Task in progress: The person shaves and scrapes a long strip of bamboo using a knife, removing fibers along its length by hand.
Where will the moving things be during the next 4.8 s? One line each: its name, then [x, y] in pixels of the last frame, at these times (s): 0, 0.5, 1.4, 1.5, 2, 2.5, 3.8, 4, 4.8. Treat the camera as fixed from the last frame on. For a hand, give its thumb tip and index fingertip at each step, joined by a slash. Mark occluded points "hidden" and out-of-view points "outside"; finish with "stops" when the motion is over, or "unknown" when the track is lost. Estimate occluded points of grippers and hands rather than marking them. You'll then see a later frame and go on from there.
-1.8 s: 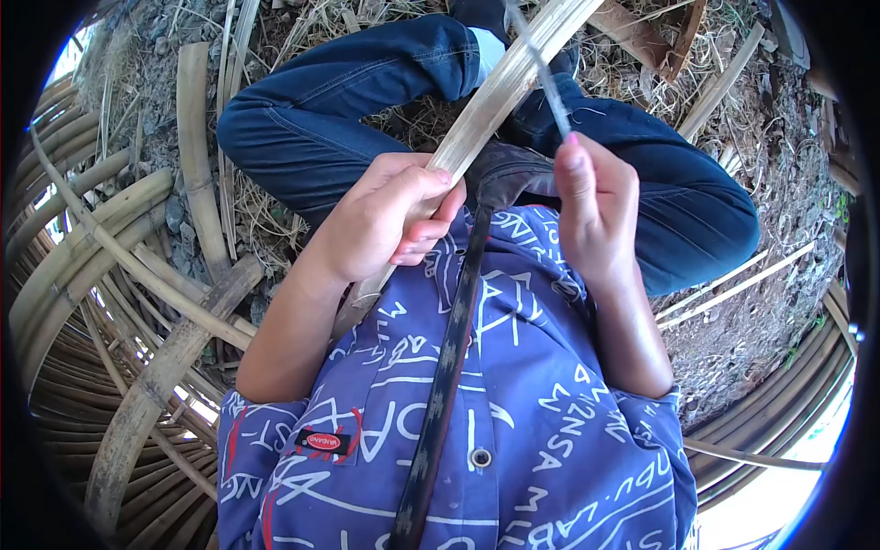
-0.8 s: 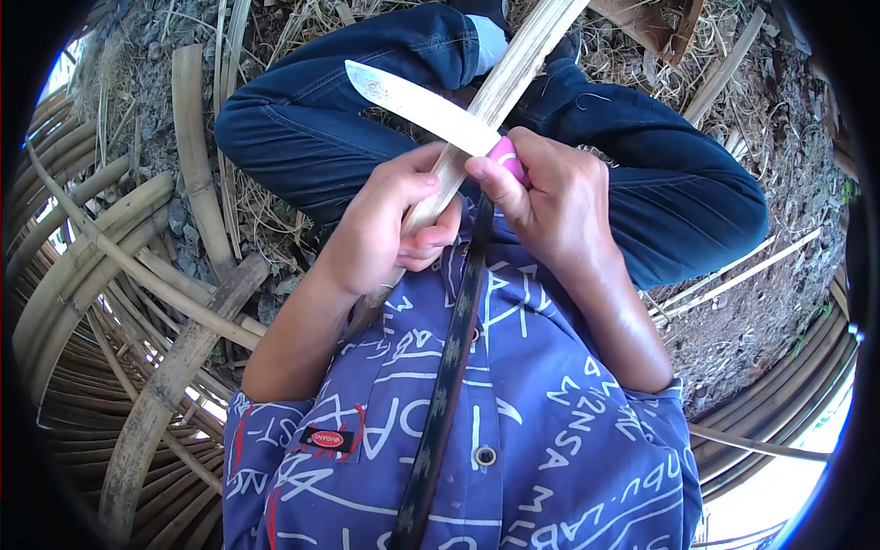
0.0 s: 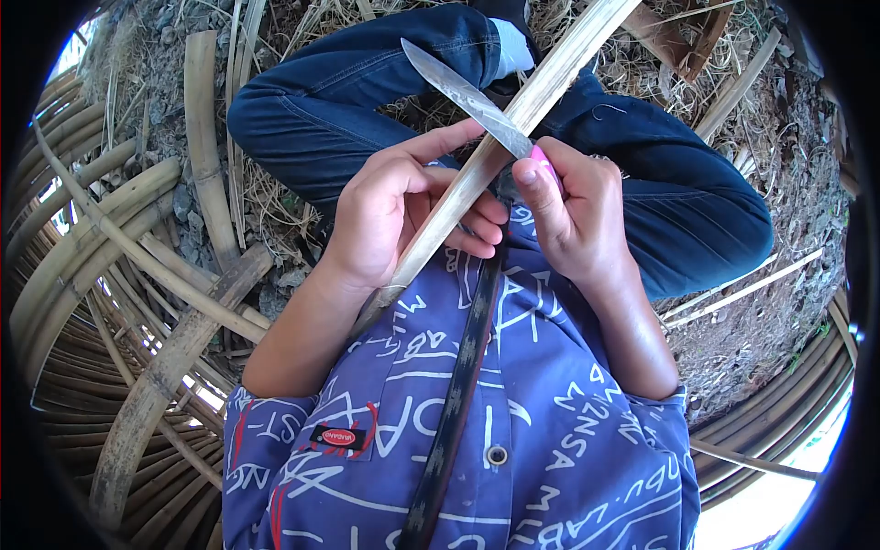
long pale bamboo strip: [531, 102] [532, 100] [538, 95] [538, 99] [540, 85] [552, 46] outside outside outside
knife with pink handle: [496, 124] [496, 124] [485, 139] [485, 136] [485, 128] [483, 116] [540, 88] [654, 6] [527, 85]
left hand: [420, 151]/[484, 145] [423, 131]/[493, 149] [451, 160]/[501, 190] [451, 165]/[498, 203] [459, 155]/[485, 208] [457, 143]/[481, 194] [461, 125]/[487, 180] stops
right hand: [500, 163]/[535, 184] [500, 163]/[534, 186] [503, 181]/[535, 190] [491, 183]/[526, 194] [485, 166]/[530, 175] [484, 147]/[540, 159] [577, 100]/[588, 129] [646, 47]/[634, 73] [569, 106]/[589, 128]

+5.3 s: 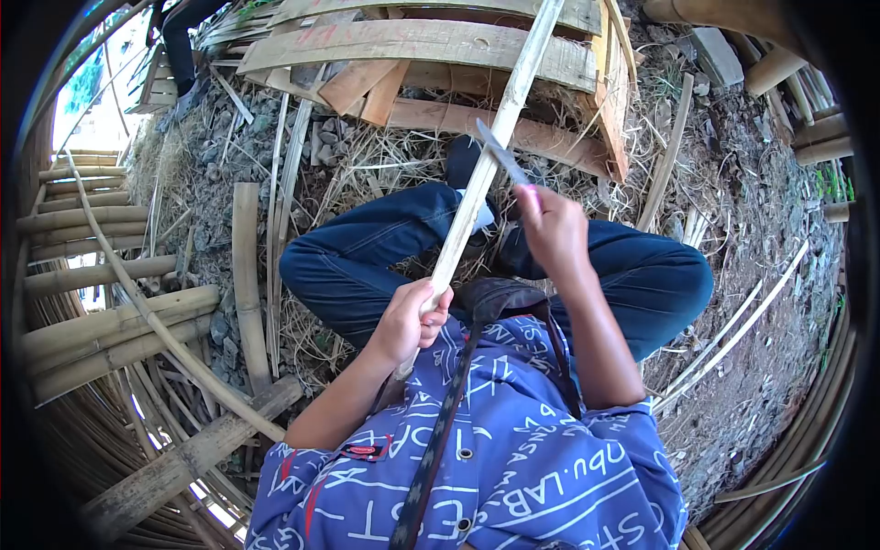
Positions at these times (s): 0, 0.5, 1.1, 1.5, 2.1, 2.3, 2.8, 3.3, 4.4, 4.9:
knife with pink handle: [512, 168] [442, 249] [445, 249] [451, 244] [526, 138] [530, 140] [441, 241] [482, 178] [464, 200] [485, 158]
left hand: [431, 276]/[444, 301] [441, 282]/[451, 299] [442, 287]/[453, 294] [447, 290]/[445, 299] [441, 291]/[447, 307] [438, 287]/[446, 305] [439, 279]/[448, 295] [439, 281]/[449, 301] [442, 280]/[449, 295] [443, 273]/[444, 290]
right hand: [511, 188]/[524, 208] [453, 266]/[485, 274] [458, 265]/[491, 272] [461, 261]/[498, 266] [523, 163]/[549, 181] [535, 159]/[555, 183] [449, 261]/[488, 268] [490, 199]/[522, 217] [477, 212]/[506, 228] [490, 170]/[517, 188]

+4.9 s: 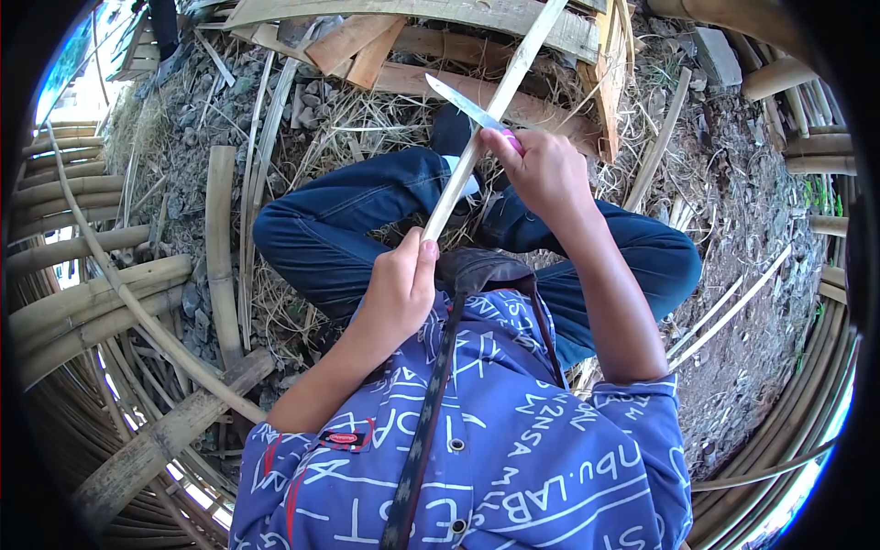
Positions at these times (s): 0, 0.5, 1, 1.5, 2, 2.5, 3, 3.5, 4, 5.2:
long pale bamboo strip: [474, 151] [486, 139] [484, 134] [487, 128] [492, 125] [482, 134] [441, 189] [481, 134] [506, 101] [508, 108]
knife with pink handle: [483, 118] [448, 177] [466, 135] [489, 98] [506, 83] [518, 107] [515, 111] [517, 109] [484, 139] [484, 149]
left hand: [431, 236]/[431, 254] [434, 231]/[434, 248] [436, 229]/[436, 249] [435, 228]/[437, 248] [437, 223]/[443, 249] [433, 229]/[415, 192] [656, 456]/[651, 432] [447, 195]/[414, 167] [457, 208]/[457, 236] [451, 217]/[443, 250]
right hand: [488, 130]/[513, 152] [457, 195]/[493, 209] [476, 143]/[508, 163] [492, 111]/[514, 139] [513, 98]/[524, 124] [482, 139]/[476, 152] [479, 133]/[472, 144] [485, 137]/[479, 153] [499, 155]/[502, 184] [493, 167]/[519, 180]

